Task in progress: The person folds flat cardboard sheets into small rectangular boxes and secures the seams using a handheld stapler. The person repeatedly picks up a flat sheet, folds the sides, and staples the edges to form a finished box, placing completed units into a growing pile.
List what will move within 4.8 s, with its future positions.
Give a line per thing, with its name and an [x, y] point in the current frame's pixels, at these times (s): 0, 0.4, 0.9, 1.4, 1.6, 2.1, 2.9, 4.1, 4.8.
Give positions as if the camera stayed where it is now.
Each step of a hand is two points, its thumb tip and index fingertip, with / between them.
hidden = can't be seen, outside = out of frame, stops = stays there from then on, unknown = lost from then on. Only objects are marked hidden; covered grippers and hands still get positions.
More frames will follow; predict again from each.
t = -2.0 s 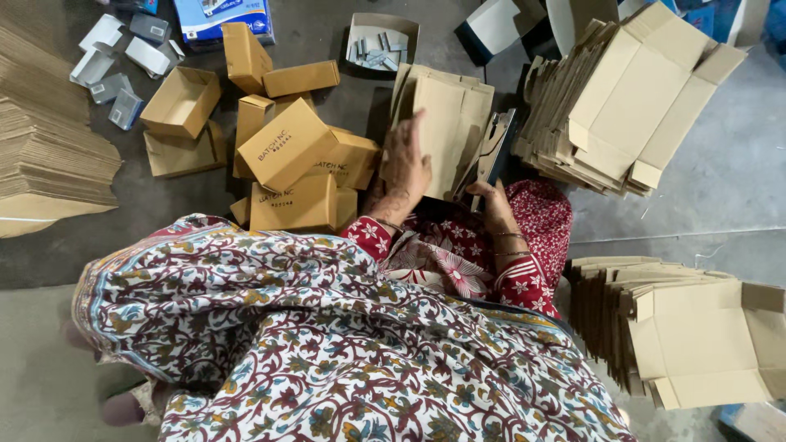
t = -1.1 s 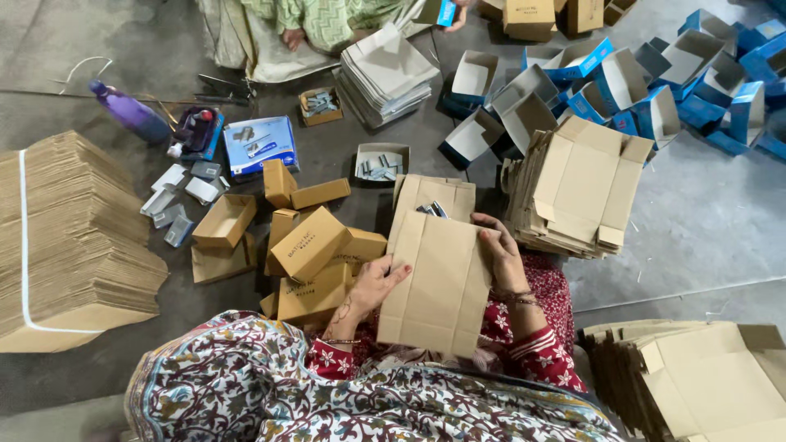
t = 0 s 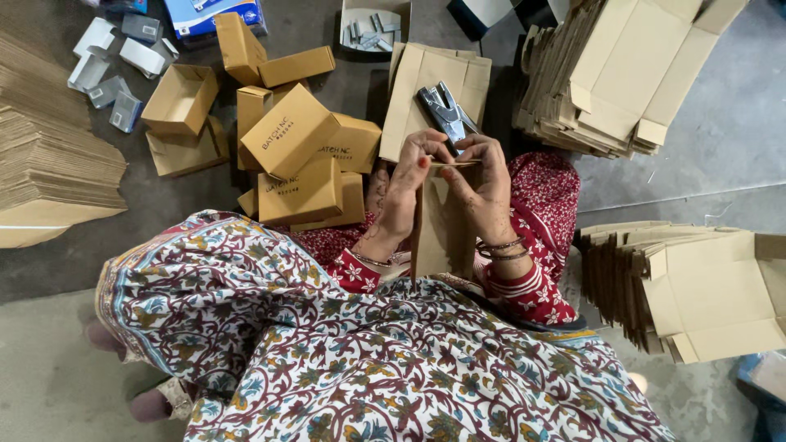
metal handheld stapler: [447, 117] [447, 117] [448, 113] [483, 204] [479, 212] [468, 214] [463, 241] [454, 121] [454, 121]
brown cardboard box blank: [443, 221] [439, 222] [404, 193] [396, 175] [407, 186] [417, 196] [418, 201] [448, 201] [446, 203]
left hand: [426, 155]/[442, 135] [416, 169]/[451, 151] [352, 149]/[399, 125] [395, 201]/[416, 150] [414, 215]/[428, 159] [436, 239]/[436, 179] [437, 231]/[446, 178] [448, 181]/[461, 130] [434, 172]/[444, 142]
right hand: [444, 169]/[463, 158] [444, 167]/[448, 156] [448, 154]/[471, 115] [515, 263]/[458, 220] [501, 264]/[458, 232] [472, 267]/[448, 248] [460, 294]/[453, 279] [495, 177]/[487, 174] [466, 186]/[476, 166]

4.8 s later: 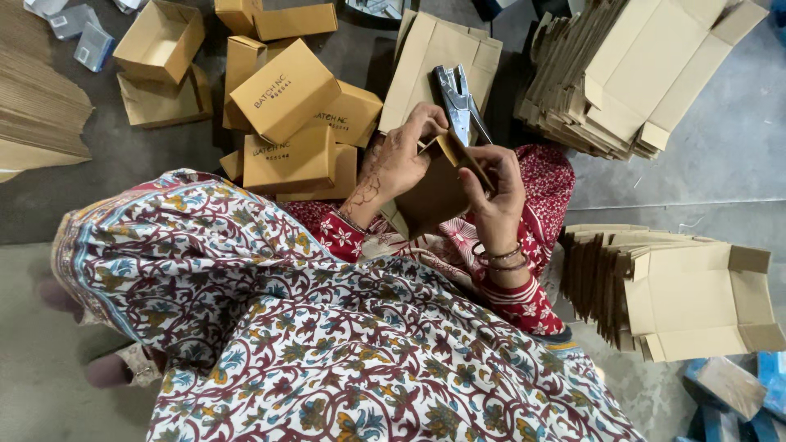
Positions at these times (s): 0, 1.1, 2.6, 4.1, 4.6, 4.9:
metal handheld stapler: [458, 104] [453, 102] [452, 210] [509, 103] [505, 90] [517, 92]
brown cardboard box blank: [438, 187] [397, 161] [410, 182] [260, 107] stops
brown cardboard box blank: [440, 74] [440, 74] [440, 74] [446, 82] [456, 77] [445, 78]
left hand: [429, 153]/[443, 123] [357, 111]/[397, 101] [413, 216]/[433, 171] [430, 118]/[426, 80] [440, 97]/[444, 46] [432, 92]/[428, 79]
right hand: [462, 171]/[474, 151] [444, 137]/[473, 104] [431, 263]/[421, 240] [474, 127]/[477, 122] [477, 122]/[482, 110] [483, 119]/[491, 99]

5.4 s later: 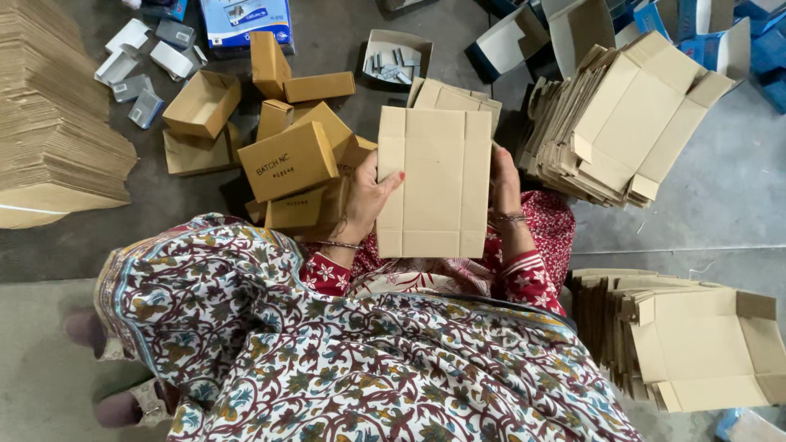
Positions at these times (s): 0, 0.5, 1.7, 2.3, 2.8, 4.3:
metal handheld stapler: [488, 145] [451, 138] [451, 138] [478, 181] [484, 244] [466, 259]
brown cardboard box blank: [434, 182] [440, 221] [430, 239] [407, 205] [418, 210] [431, 203]
left hand: [403, 173]/[404, 154] [405, 175]/[413, 170] [405, 177]/[436, 173] [392, 212]/[416, 169] [422, 245]/[439, 192] [442, 233]/[451, 182]
right hand: [487, 150]/[484, 137] [488, 175]/[488, 160] [463, 177]/[453, 169] [487, 198]/[460, 189] [501, 299]/[459, 266] [468, 305]/[445, 272]

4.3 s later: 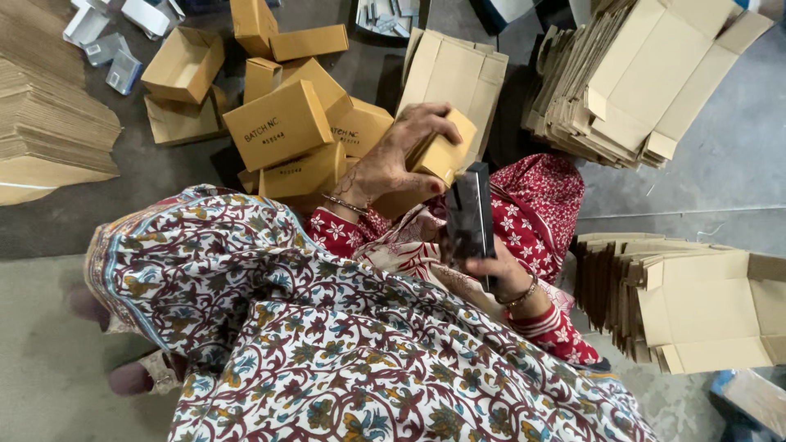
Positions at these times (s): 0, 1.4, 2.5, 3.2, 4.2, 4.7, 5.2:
metal handheld stapler: [470, 219] [472, 100] [472, 100] [502, 167] [476, 208] [466, 236] [481, 217]
brown cardboard box blank: [432, 160] [467, 184] [445, 189] [410, 156] [427, 180] [424, 183] [398, 136]
left hand: [445, 192]/[454, 137] [442, 160]/[474, 144] [429, 131]/[445, 133] [388, 154]/[419, 118] [432, 214]/[452, 165] [440, 212]/[455, 172] [428, 179]/[421, 122]
right hand: [471, 266]/[448, 233] [532, 166]/[501, 155] [480, 137]/[474, 137] [525, 213]/[477, 194] [458, 255]/[452, 246] [476, 294]/[454, 257] [474, 264]/[454, 224]

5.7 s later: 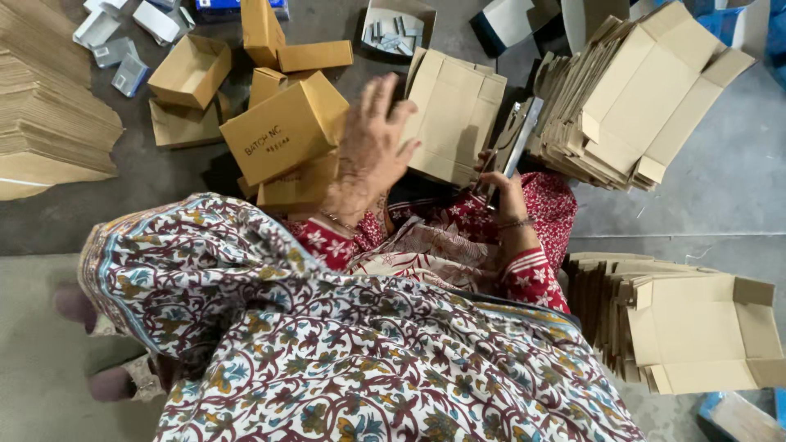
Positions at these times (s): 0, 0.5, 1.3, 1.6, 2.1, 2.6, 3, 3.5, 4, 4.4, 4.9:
metal handheld stapler: [512, 141] [512, 121] [476, 119] [452, 117] [452, 117] [452, 117] [456, 127] [495, 188] [488, 232] [466, 238] [459, 260]
brown cardboard box blank: [453, 117] [462, 102] [446, 139] [443, 195] [438, 222] [439, 229] [411, 204] [405, 185] [423, 203] [425, 212] [418, 207]
left hand: [417, 142]/[408, 108] [453, 124]/[468, 92] [401, 173]/[397, 135] [414, 157]/[414, 128] [425, 156]/[441, 160] [433, 175]/[455, 159] [372, 147]/[410, 136] [390, 195]/[418, 154] [418, 233]/[442, 184] [417, 247]/[448, 200] [424, 233]/[447, 191]
right hand: [482, 171]/[480, 150] [482, 151]/[479, 133] [498, 127]/[501, 105] [504, 160]/[509, 142] [464, 181]/[465, 156] [468, 170]/[462, 166] [450, 161]/[483, 119] [514, 236]/[468, 206] [498, 286]/[459, 242] [452, 291]/[442, 271] [463, 316]/[449, 277]

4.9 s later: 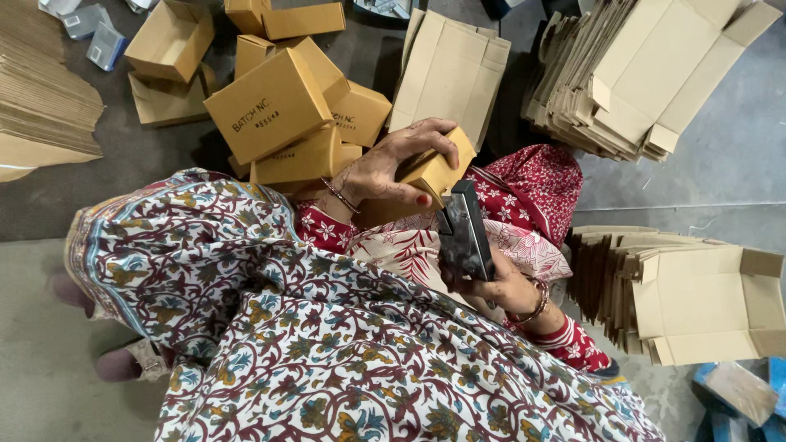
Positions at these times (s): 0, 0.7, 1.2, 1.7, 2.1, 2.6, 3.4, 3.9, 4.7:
metal handheld stapler: [465, 233] [463, 141] [468, 88] [468, 88] [468, 88] [468, 88] [468, 88] [482, 120] [488, 210]
brown cardboard box blank: [424, 178] [449, 91] [467, 142] [462, 183] [451, 167] [457, 170] [434, 174] [404, 159] [415, 177]
left hand: [427, 206]/[452, 162] [407, 152]/[351, 47] [420, 147]/[424, 102] [439, 153]/[466, 138] [420, 149]/[446, 120] [439, 140]/[447, 113] [405, 113]/[433, 122] [382, 145]/[411, 114] [419, 216]/[439, 160]
right hand: [467, 290]/[453, 251] [453, 129]/[484, 98] [521, 130]/[516, 118] [511, 155]/[483, 146] [481, 175]/[488, 130] [480, 164]/[471, 146] [480, 106]/[482, 88] [483, 141]/[466, 130] [499, 259]/[458, 225]

